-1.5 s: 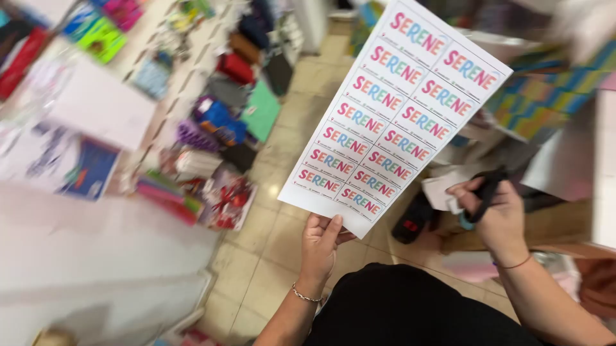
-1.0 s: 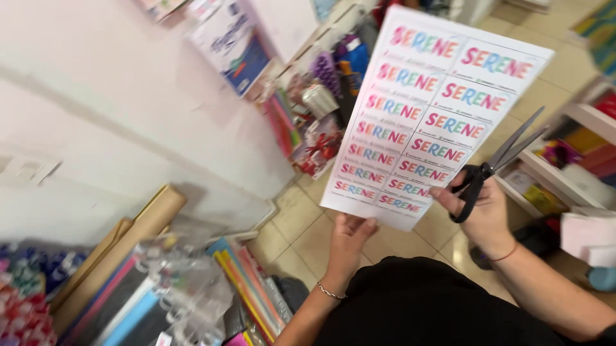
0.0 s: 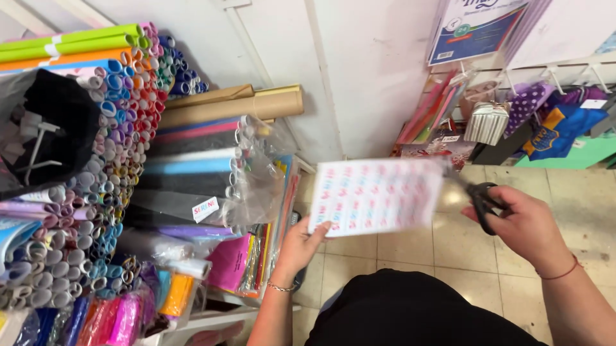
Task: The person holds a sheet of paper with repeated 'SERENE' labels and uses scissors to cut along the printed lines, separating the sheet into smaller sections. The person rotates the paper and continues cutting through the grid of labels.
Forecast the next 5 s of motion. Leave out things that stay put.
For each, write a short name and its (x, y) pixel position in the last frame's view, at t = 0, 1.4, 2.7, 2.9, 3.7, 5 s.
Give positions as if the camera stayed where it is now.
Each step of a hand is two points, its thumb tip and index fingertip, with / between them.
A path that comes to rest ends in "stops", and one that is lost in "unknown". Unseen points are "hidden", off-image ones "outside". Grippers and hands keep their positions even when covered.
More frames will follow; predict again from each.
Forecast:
sheet of SERENE labels: (377, 197) (336, 171) (333, 163) stops
black-handled scissors: (470, 190) (415, 222) (408, 215) (409, 215) (413, 217) (415, 217)
left hand: (328, 226)/(329, 218) (275, 220)/(275, 207) (273, 209)/(273, 195) stops
right hand: (466, 212)/(477, 202) (408, 250)/(409, 256) (399, 242)/(403, 247) (400, 242)/(403, 248) (405, 244)/(409, 252) (404, 245)/(413, 258)

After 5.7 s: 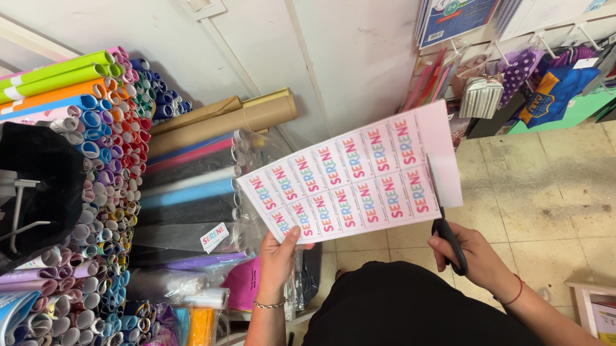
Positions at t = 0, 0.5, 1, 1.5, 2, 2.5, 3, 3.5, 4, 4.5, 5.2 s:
sheet of SERENE labels: (354, 181) (361, 184) (362, 185) (363, 185) (367, 192) (373, 198) (371, 197) (371, 197) (389, 204) (393, 247) (374, 249)
black-handled scissors: (442, 219) (449, 215) (450, 216) (451, 214) (452, 212) (458, 202) (455, 199) (456, 198) (444, 207) (437, 229) (421, 231)
wide white paper strip: hidden hidden hidden hidden hidden hidden hidden hidden hidden (420, 209) (399, 210)
left hand: (298, 231)/(297, 218) (301, 232)/(303, 222) (302, 232)/(304, 222) (302, 232)/(303, 223) (306, 235)/(307, 222) (312, 239)/(313, 226) (311, 238)/(312, 226) (311, 238)/(311, 225) (320, 232)/(290, 205) (369, 227)/(381, 208) (356, 225)/(367, 201)
right hand: (430, 239)/(441, 254) (433, 233)/(437, 245) (434, 234)/(435, 243) (434, 233)/(430, 233) (435, 234)/(434, 244) (441, 231)/(433, 225) (446, 231)/(434, 225) (450, 233)/(436, 221) (450, 226)/(457, 228) (450, 252)/(470, 251) (437, 245)/(455, 249)

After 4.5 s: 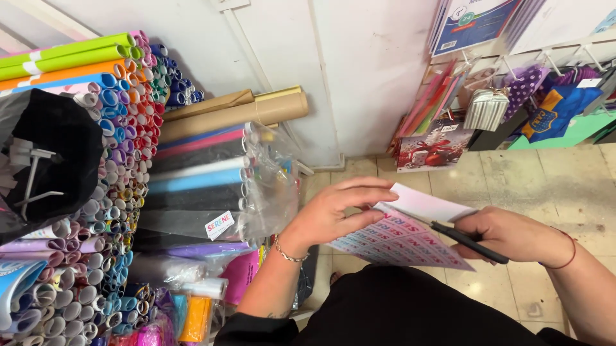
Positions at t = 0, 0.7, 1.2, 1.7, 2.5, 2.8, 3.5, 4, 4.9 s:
sheet of SERENE labels: (399, 240) (380, 242) (359, 241) (335, 234) (323, 247) (361, 265) outside outside outside
black-handled scissors: (441, 228) (425, 230) (419, 226) (410, 184) (431, 202) (495, 239) outside outside outside
wide white paper strip: (428, 205) (406, 206) (386, 197) (342, 183) (347, 210) (406, 239) outside outside outside
left hand: (380, 216)/(393, 198) (367, 215)/(379, 191) (343, 212)/(349, 184) (309, 217)/(299, 187) (308, 228)/(309, 206) (354, 246)/(363, 226) outside outside outside
right hand: (453, 251)/(473, 251) (440, 244)/(458, 249) (433, 247)/(456, 242) (391, 207)/(392, 202) (402, 222)/(403, 215) (447, 261)/(456, 261) outside outside unknown

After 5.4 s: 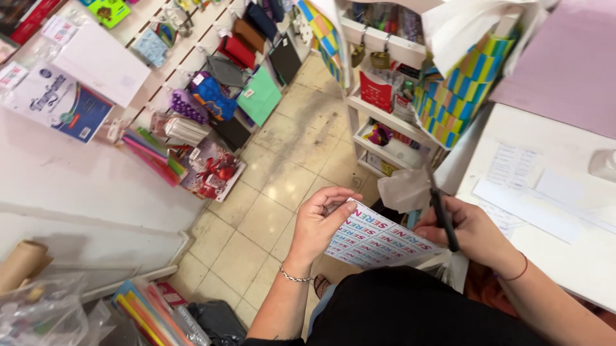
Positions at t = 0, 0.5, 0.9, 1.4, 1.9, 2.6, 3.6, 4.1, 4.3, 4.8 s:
sheet of SERENE labels: (377, 240) (360, 210) (283, 178) (281, 154) (343, 178) (376, 195) (358, 203) (371, 196) stops
black-handled scissors: (437, 200) (469, 146) (426, 185) (392, 238) (459, 249) (505, 266) (490, 265) (496, 259) stops
left hand: (354, 207)/(353, 194) (331, 231)/(327, 208) (283, 220)/(283, 213) (282, 204)/(276, 191) (351, 235)/(342, 221) (390, 259)/(375, 244) (378, 268)/(363, 252) (392, 263)/(374, 245) stops
right hand: (420, 230)/(422, 226) (417, 187)/(434, 181) (416, 211)/(414, 209) (390, 263)/(390, 265) (467, 281)/(461, 282) (520, 302)/(510, 303) (503, 301)/(509, 305) (507, 297)/(516, 303) (508, 295)/(518, 302) (503, 295)/(526, 304)

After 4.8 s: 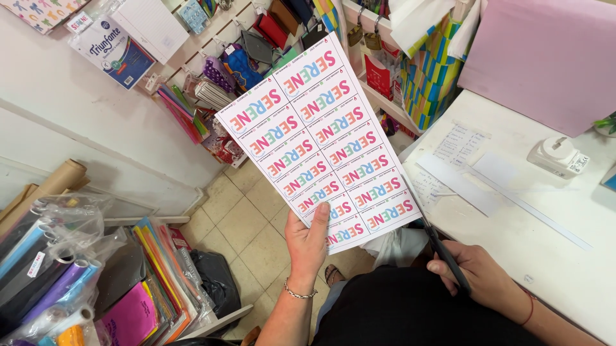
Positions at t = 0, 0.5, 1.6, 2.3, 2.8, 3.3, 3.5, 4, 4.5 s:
sheet of SERENE labels: (321, 150) (322, 151) (348, 162) (350, 162) (373, 179) stops
black-handled scissors: (431, 234) (432, 234) (438, 229) (439, 227) (444, 217) (445, 216) (444, 215) stops
left hand: (324, 207)/(317, 194) (326, 210)/(319, 196) (344, 220)/(338, 205) (344, 220)/(339, 206) (359, 230)/(356, 217) stops
right hand: (429, 263)/(448, 276) (427, 264)/(449, 282) (425, 252)/(440, 274) (424, 252)/(433, 267) (428, 251)/(419, 234) (427, 264)/(421, 237) (425, 264)/(422, 236) (430, 261)/(424, 242) (441, 256)/(430, 251)

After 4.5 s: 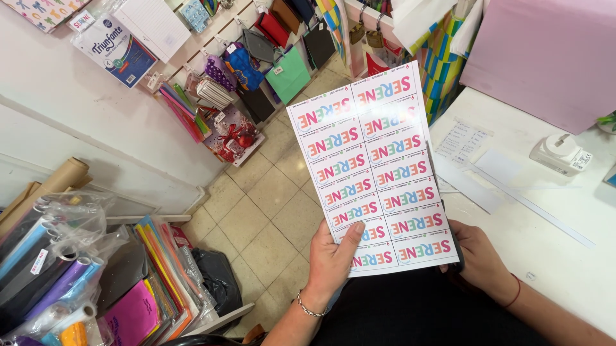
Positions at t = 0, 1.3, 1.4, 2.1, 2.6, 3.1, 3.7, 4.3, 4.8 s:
sheet of SERENE labels: (372, 176) (392, 192) (392, 193) (406, 201) (407, 200) (407, 198) (415, 205) stops
black-handled scissors: (445, 210) (458, 212) (458, 213) (471, 188) (472, 187) (472, 183) (483, 177) stops
left hand: (360, 228)/(354, 213) (372, 240)/(370, 225) (372, 240)/(369, 224) (381, 248)/(380, 233) (382, 247)/(380, 233) stops
right hand: (443, 254)/(432, 250) (441, 234)/(431, 223) (441, 233)/(431, 223) (450, 217)/(439, 210) (451, 219)/(442, 210) (453, 218)/(442, 208) (456, 211)/(449, 199) (462, 204)/(454, 204) (454, 214)/(449, 200)

